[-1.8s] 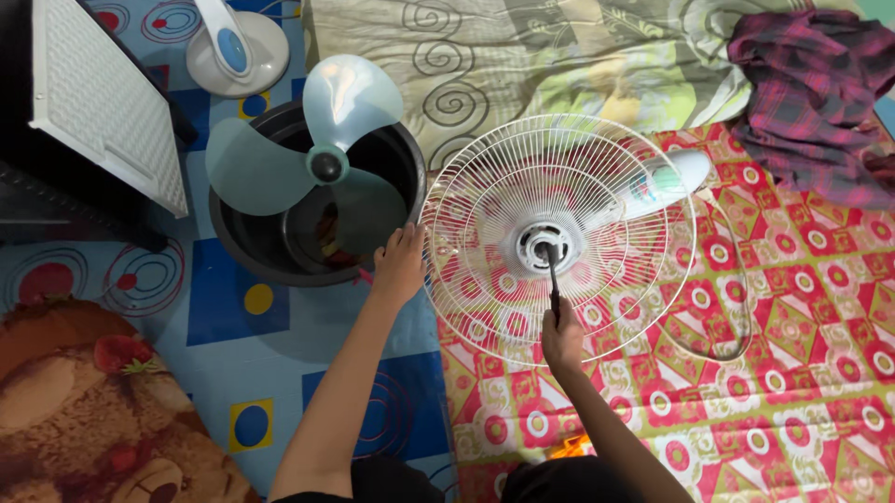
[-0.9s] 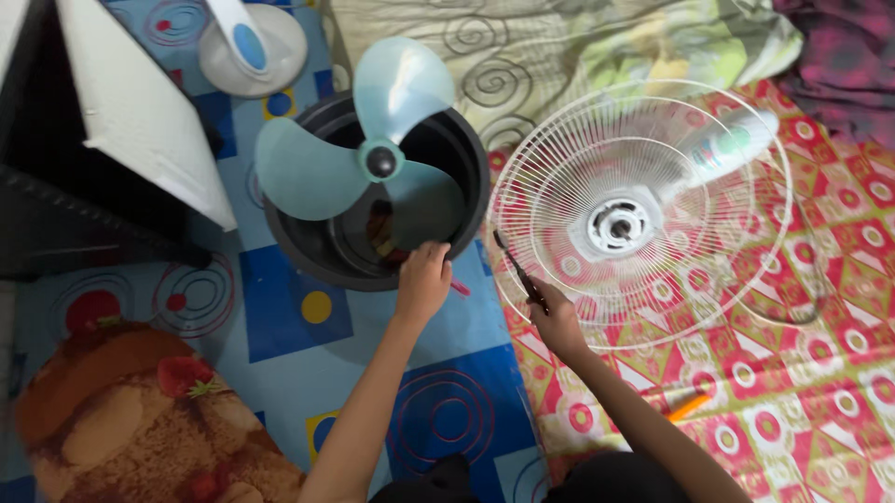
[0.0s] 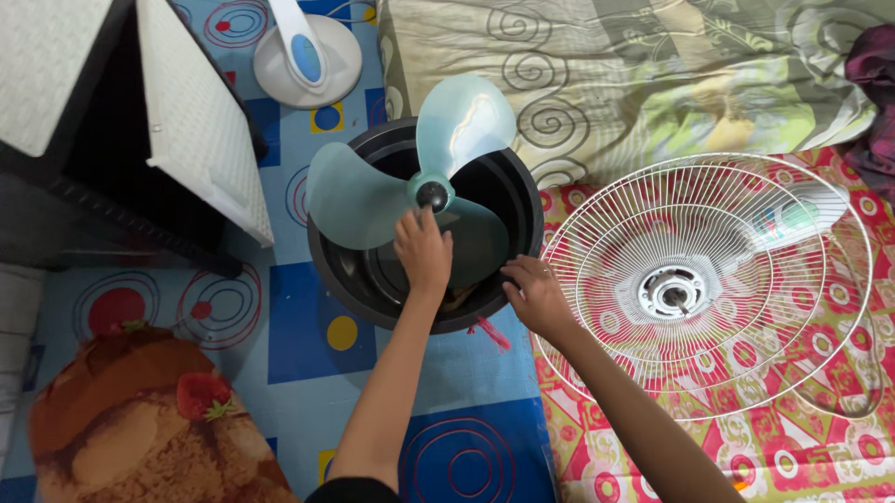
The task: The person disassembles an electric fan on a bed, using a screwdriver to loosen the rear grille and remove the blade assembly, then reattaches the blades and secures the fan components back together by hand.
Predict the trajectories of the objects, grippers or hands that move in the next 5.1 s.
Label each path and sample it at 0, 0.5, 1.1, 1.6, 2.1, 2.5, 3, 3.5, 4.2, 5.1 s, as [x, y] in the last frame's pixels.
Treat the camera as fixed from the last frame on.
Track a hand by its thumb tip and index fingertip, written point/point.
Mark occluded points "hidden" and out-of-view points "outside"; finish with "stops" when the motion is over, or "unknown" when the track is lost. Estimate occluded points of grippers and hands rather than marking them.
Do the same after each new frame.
light blue three-blade fan propeller: [431, 193] [438, 198] [481, 189] [612, 245] [709, 323] [751, 363] [718, 361] [689, 340] [685, 325] [693, 326]
black fan blade cap: [432, 197] [441, 201] [490, 188] [605, 240] [704, 330] [738, 359] [797, 400] [729, 327] stops
left hand: [449, 232]/[426, 202] [450, 217]/[422, 172] [494, 193]/[461, 153] [569, 243]/[572, 192] [664, 331]/[672, 288] [693, 358]/[703, 312] [685, 374]/[687, 319] [664, 353]/[664, 298] [652, 344]/[664, 291] [658, 351]/[672, 292]
right hand: [505, 285]/[504, 268] [513, 294]/[509, 279] [545, 244]/[549, 219] [592, 267]/[612, 217] [677, 352]/[689, 306] [710, 367]/[742, 341] [783, 386]/[803, 379] [763, 404]/[788, 404] [673, 332]/[687, 310] [681, 341]/[697, 322]

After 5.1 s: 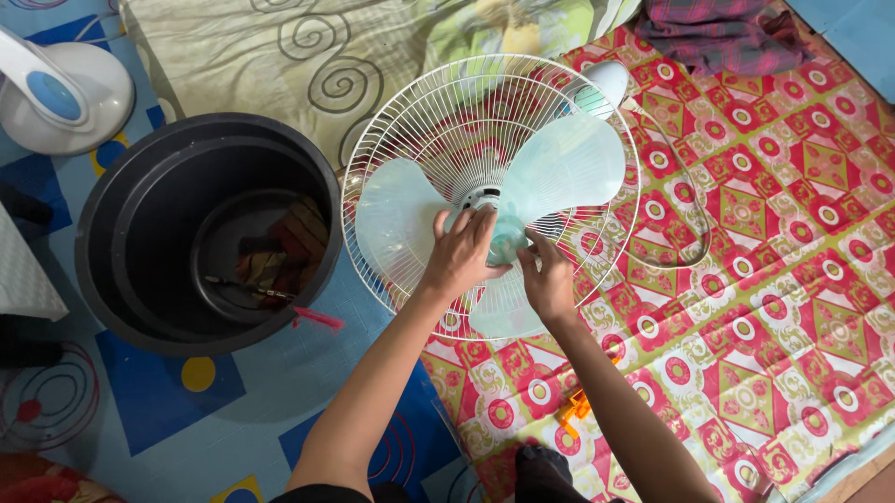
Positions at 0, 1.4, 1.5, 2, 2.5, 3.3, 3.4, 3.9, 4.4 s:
light blue three-blade fan propeller: [501, 235] [503, 232] [500, 232] [495, 226] [494, 221] [488, 214] [483, 213] [436, 192] [445, 203]
white fan body with wire rear grille: [487, 200] [487, 200] [487, 200] [487, 200] [487, 200] [487, 187] [481, 188] [449, 174] [464, 180]
left hand: [507, 267]/[492, 209] [497, 264]/[504, 201] [494, 263]/[503, 203] [490, 258]/[500, 196] [491, 250]/[503, 191] [481, 248]/[487, 187] [478, 248]/[475, 186] [437, 225]/[418, 166] [449, 235]/[425, 179]
right hand: [521, 250]/[529, 228] [518, 249]/[529, 231] [515, 250]/[526, 232] [507, 247]/[518, 211] [504, 240]/[512, 204] [595, 265]/[623, 235] [598, 265]/[611, 236] [568, 238]/[565, 222] [533, 250]/[534, 227]

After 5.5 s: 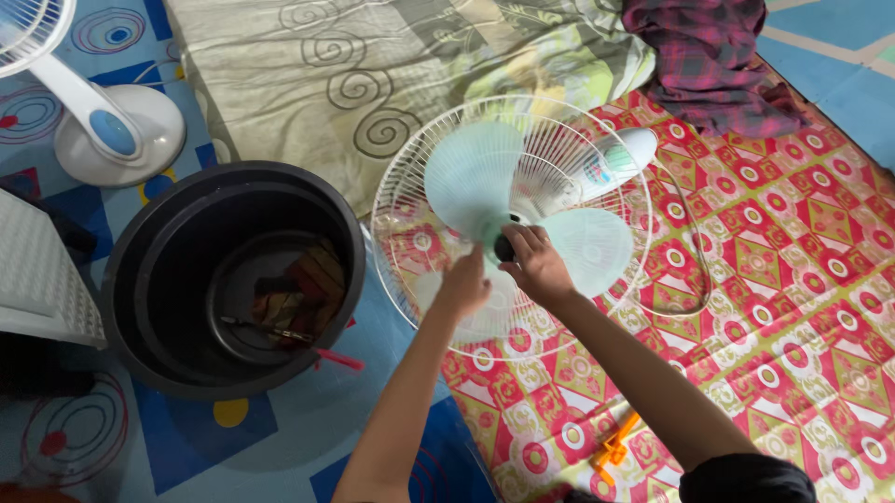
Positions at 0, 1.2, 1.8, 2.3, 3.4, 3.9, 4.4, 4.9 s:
left hand: [493, 278]/[479, 233] [507, 255]/[488, 246] [507, 246]/[489, 240] [492, 274]/[491, 258] [497, 280]/[496, 244] [494, 289]/[492, 251] [514, 273]/[517, 250] [512, 292]/[506, 270]
right hand: [503, 268]/[504, 227] [513, 278]/[526, 243] [525, 276]/[517, 242] [539, 282]/[554, 238] [537, 279]/[548, 236] [550, 254]/[559, 214] [603, 242]/[598, 226] [601, 252]/[596, 240]

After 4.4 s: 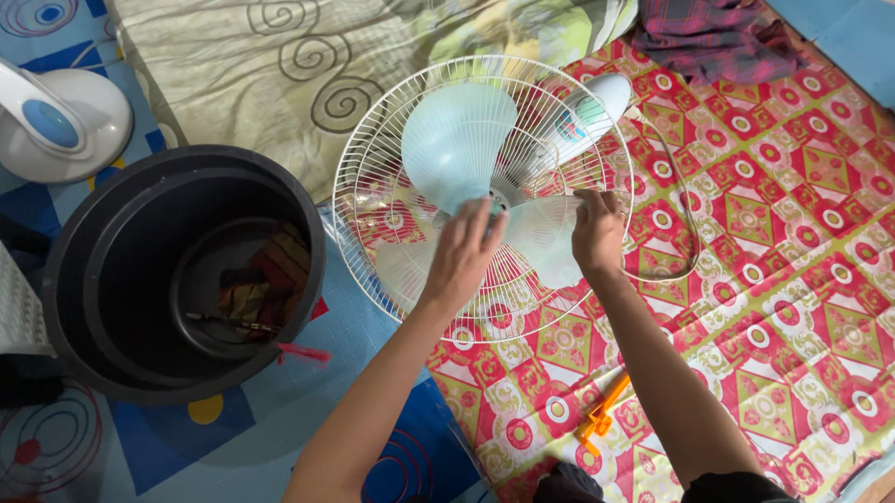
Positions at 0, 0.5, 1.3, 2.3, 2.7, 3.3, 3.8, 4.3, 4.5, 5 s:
left hand: [489, 246]/[490, 222] [488, 266]/[481, 243] [434, 250]/[439, 224] [427, 184]/[423, 168] [427, 187]/[404, 173] [484, 240]/[472, 213] [490, 245]/[466, 221] [479, 226]/[455, 212] [457, 204]/[444, 194] [419, 204]/[428, 216]
right hand: [584, 207]/[578, 190] [581, 217]/[576, 205] [469, 244]/[489, 219] [470, 247]/[484, 228] [478, 245]/[479, 216] [540, 210]/[547, 208] [536, 218]/[542, 218] [530, 241]/[535, 239] [520, 245]/[527, 225] [456, 235]/[489, 216]

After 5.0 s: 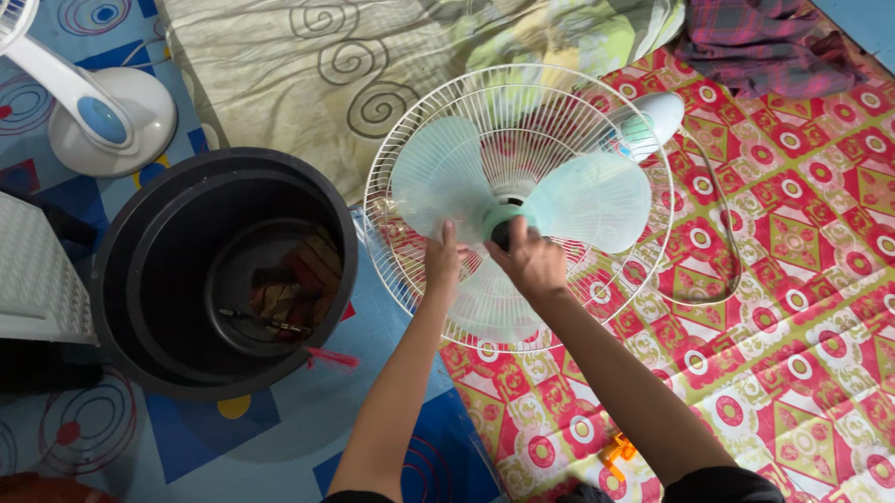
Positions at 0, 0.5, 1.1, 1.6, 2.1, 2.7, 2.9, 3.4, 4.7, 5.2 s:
black fan blade cap: [505, 235] [512, 236] [509, 239] [511, 237] [507, 235] [490, 224] [500, 232] [503, 223] [503, 227] [506, 218]
white fan body with wire rear grille: [515, 208] [515, 208] [515, 208] [515, 208] [514, 208] [522, 216] [533, 226] [535, 223] [534, 222] [543, 223]
left hand: [451, 212]/[458, 223] [409, 191]/[386, 177] [411, 196]/[396, 179] [466, 231]/[455, 195] [521, 253]/[495, 230] [507, 233]/[479, 223] [514, 241]/[487, 226] [526, 239]/[500, 212] [521, 233]/[489, 212] [525, 214]/[496, 206]
right hand: [486, 245]/[521, 227] [491, 244]/[523, 237] [496, 253]/[518, 241] [545, 200]/[550, 164] [663, 171]/[678, 162] [645, 250]/[642, 255] [648, 287]/[648, 287] [583, 151]/[608, 127] [658, 172]/[680, 156] [678, 215]/[673, 223]

